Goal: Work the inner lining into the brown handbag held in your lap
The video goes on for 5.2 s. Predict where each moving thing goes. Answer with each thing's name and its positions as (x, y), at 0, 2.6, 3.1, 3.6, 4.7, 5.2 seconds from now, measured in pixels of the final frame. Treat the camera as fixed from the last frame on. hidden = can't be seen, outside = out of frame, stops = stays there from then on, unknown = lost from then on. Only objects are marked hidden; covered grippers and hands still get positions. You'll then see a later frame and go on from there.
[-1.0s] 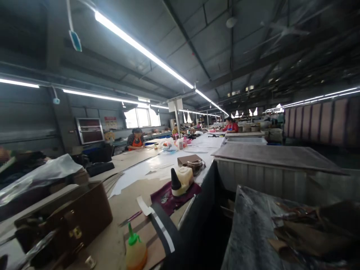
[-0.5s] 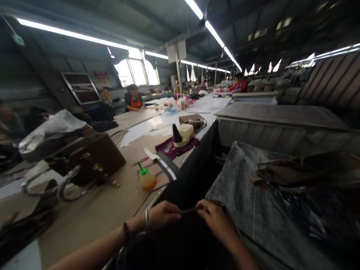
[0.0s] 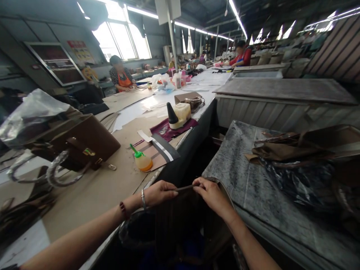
brown handbag with inner lining: (188, 224) hidden hidden (187, 230) (151, 248) hidden

